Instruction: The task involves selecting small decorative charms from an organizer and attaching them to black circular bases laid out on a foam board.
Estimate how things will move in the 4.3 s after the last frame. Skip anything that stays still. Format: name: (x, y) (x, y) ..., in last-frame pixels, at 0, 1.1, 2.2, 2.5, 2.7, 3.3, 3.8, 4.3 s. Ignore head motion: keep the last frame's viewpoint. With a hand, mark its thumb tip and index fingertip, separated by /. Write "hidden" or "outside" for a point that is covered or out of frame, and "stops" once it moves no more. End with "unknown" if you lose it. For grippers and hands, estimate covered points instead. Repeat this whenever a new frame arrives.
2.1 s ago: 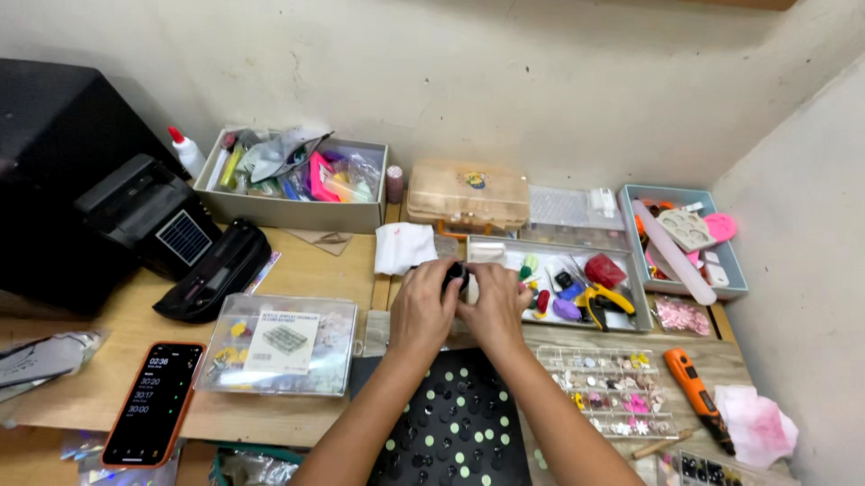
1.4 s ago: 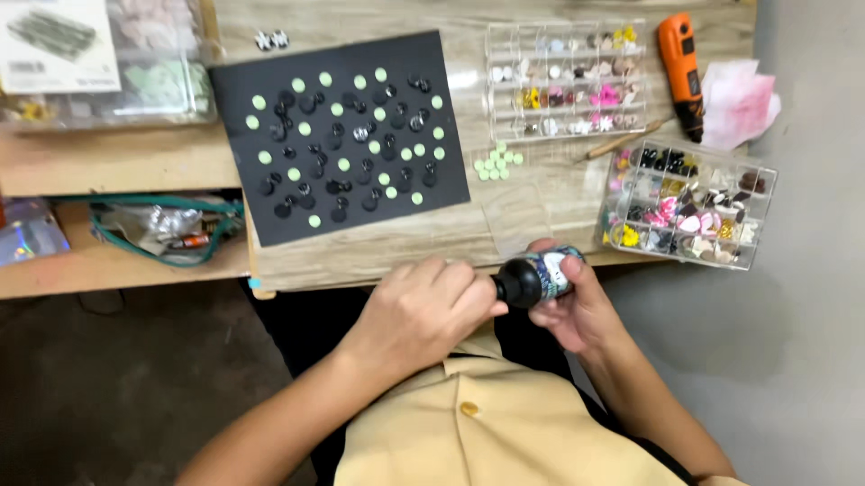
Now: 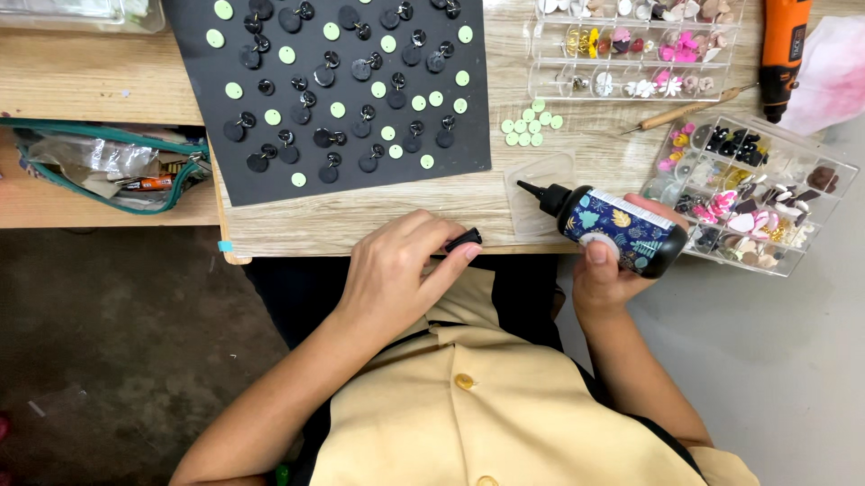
black resin bottle with blue patterned label: (615, 229) (628, 225) (628, 230) (636, 243) (639, 251) (618, 262) (548, 256) (496, 302)
small black bottle cap: (464, 240) (466, 242) (471, 243) (473, 229) (481, 221) (519, 232) (494, 234) (468, 257)
left hand: (474, 247)/(460, 239) (475, 252)/(462, 243) (479, 249)/(478, 228) (473, 241)/(478, 217) (483, 234)/(488, 207) (508, 231)/(522, 217) (512, 238)/(511, 193) (479, 257)/(495, 217)
right hand: (616, 241)/(656, 199) (615, 233)/(664, 201) (611, 242)/(657, 210) (624, 254)/(662, 208) (638, 261)/(660, 239) (626, 294)/(648, 236) (550, 295)/(563, 232) (502, 334)/(472, 268)

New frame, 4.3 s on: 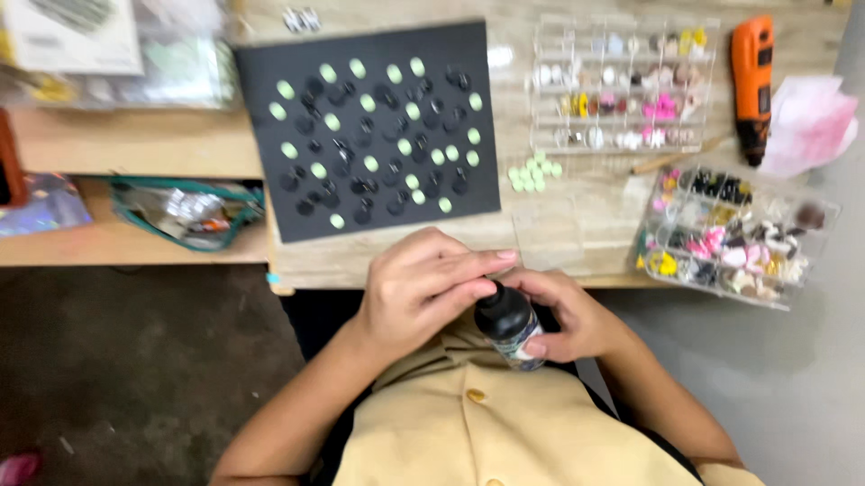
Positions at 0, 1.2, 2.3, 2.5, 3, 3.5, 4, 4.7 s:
black resin bottle with blue patterned label: (512, 328) outside stops
small black bottle cap: (487, 285) outside outside outside outside outside outside hidden
tiny metal earring post: hidden hidden hidden hidden hidden hidden (717, 210) (592, 274)
left hand: (497, 282)/(509, 250) (458, 178)/(457, 162) (662, 249)/(670, 235) (651, 247)/(658, 236) (639, 250)/(644, 241) (645, 248)/(649, 241) (653, 250)/(655, 243) (587, 279)/(588, 266)
right hand: (518, 354)/(491, 297) (522, 170)/(529, 137) (720, 213)/(722, 216) (727, 212)/(723, 217) (711, 214)/(713, 219) (716, 213)/(715, 216) (726, 206)/(724, 211) (601, 275)/(606, 273)

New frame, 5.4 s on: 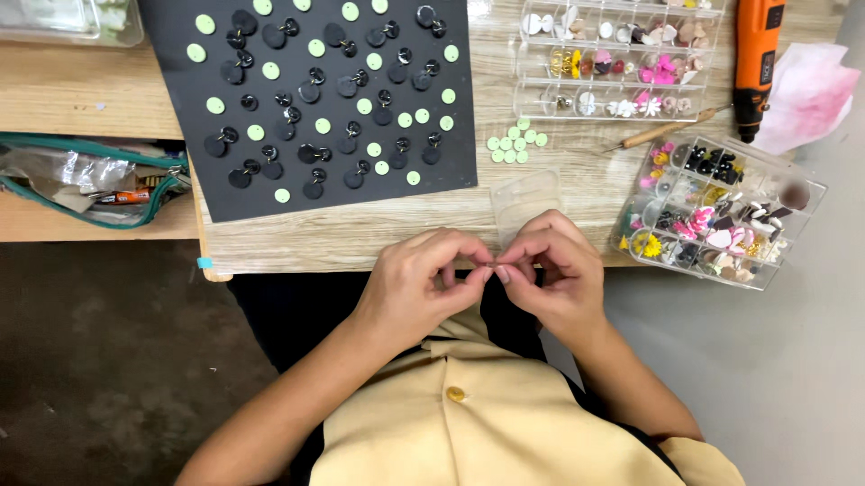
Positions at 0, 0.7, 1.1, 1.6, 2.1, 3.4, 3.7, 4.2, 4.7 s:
tiny metal earring post: (493, 266) (514, 198) (505, 195) (512, 197) (520, 196) (508, 199) (513, 197) (518, 199) (514, 185)
left hand: (485, 268)/(484, 265) (473, 254)/(477, 236) (475, 256)/(478, 240) (473, 256)/(474, 242) (473, 257)/(474, 243) (471, 257)/(473, 247) (471, 259)/(472, 249) (473, 259)/(473, 249) (445, 272)/(446, 258)
right hand: (497, 264)/(503, 259) (524, 199)/(525, 194) (514, 196)/(514, 192) (522, 198)/(524, 193) (531, 196)/(531, 191) (516, 198)/(525, 199) (520, 198)/(528, 197) (530, 198)/(533, 197) (531, 183)/(529, 181)

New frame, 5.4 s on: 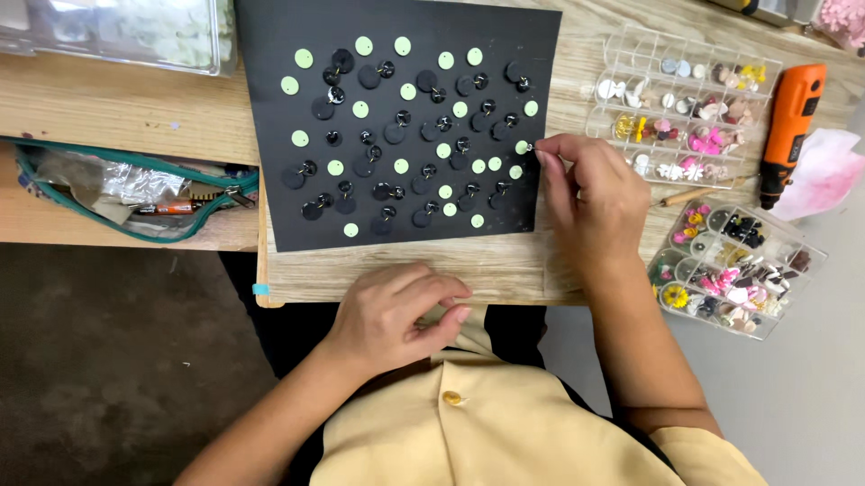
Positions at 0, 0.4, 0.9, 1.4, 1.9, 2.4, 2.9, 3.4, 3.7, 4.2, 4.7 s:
left hand: (463, 305)/(464, 296) (462, 301)/(463, 293) (461, 297)/(463, 293) (460, 297)/(462, 292) (459, 299)/(461, 292) (460, 297)/(462, 292) (466, 299)/(465, 294) (534, 292)/(535, 286) (568, 281)/(571, 276) (632, 303)/(631, 302) (674, 299)/(670, 295)
right hand: (542, 143)/(548, 155) (534, 147)/(541, 165) (531, 145)/(536, 159) (531, 145)/(533, 155) (531, 148)/(534, 155) (528, 148)/(535, 156) (553, 151)/(547, 149) (649, 202)/(645, 202) (646, 230)/(645, 228) (773, 276)/(772, 275) (745, 253)/(744, 252)

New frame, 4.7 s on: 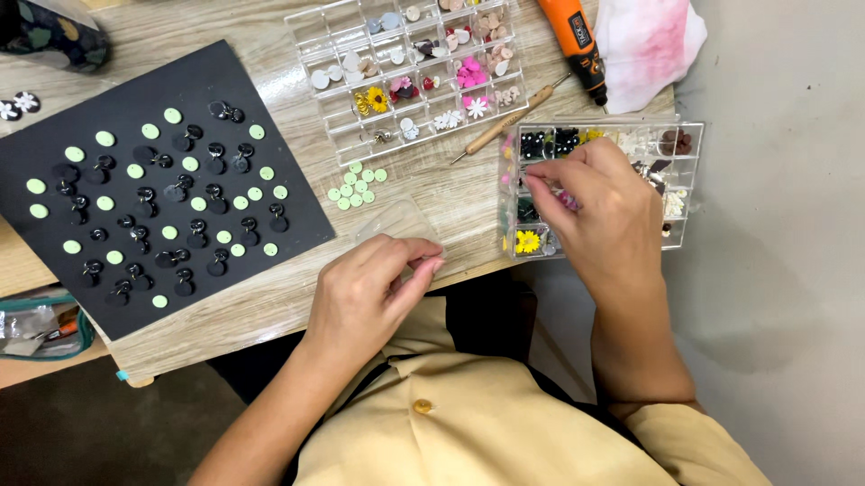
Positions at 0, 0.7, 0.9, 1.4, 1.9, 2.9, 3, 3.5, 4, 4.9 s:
tiny metal earring post: hidden (522, 177) (531, 171) (459, 264) (374, 301) (363, 241) (362, 241) (360, 244) (363, 242) (311, 222)
left hand: (434, 260)/(433, 257) (426, 264)/(426, 260) (421, 266)/(424, 260) (434, 300)/(432, 268) (372, 305)/(368, 301) (325, 311)/(323, 301) (325, 313)/(323, 302) (323, 314)/(323, 305) (323, 314)/(322, 306) (197, 328)/(196, 319)
right hand: (536, 174)/(533, 173) (539, 172)/(539, 179) (537, 168)/(546, 175) (461, 263)/(474, 255) (373, 307)/(378, 295) (371, 239)/(374, 237) (370, 239)/(373, 238) (366, 242)/(371, 240) (370, 240)/(370, 240) (318, 215)/(317, 212)

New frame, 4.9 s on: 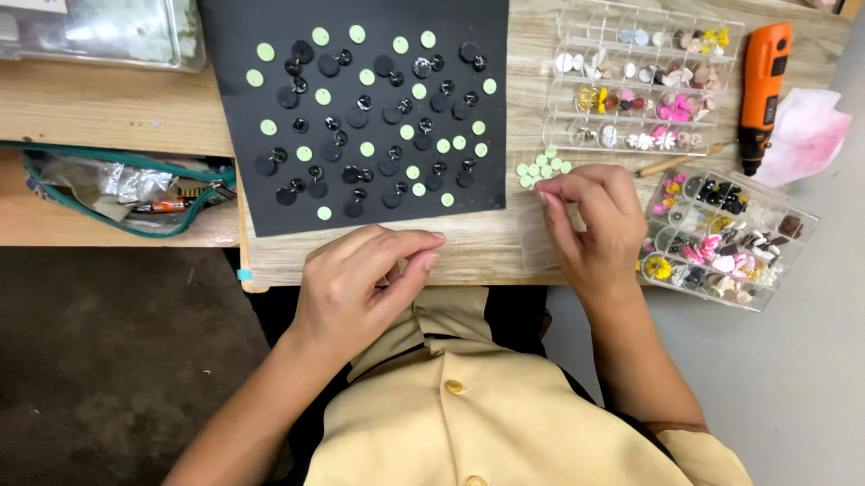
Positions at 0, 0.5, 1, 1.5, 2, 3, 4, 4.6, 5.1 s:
tiny metal earring post: (534, 189) (499, 93) (491, 86) (490, 87) (490, 87) (486, 85) (493, 82) stops
left hand: (429, 253)/(440, 244) (416, 209)/(424, 198) (424, 181)/(432, 169) (422, 186)/(430, 172) (420, 188)/(428, 174) (428, 190)/(437, 176) (594, 241)/(598, 235) (709, 262)/(713, 253) (712, 248)/(712, 237)
right hand: (546, 185)/(545, 182) (507, 82)/(510, 88) (503, 68)/(503, 76) (498, 71)/(498, 76) (498, 70)/(498, 75) (492, 70)/(493, 75) (665, 205)/(655, 209) (744, 255)/(743, 262) (727, 224)/(732, 224)

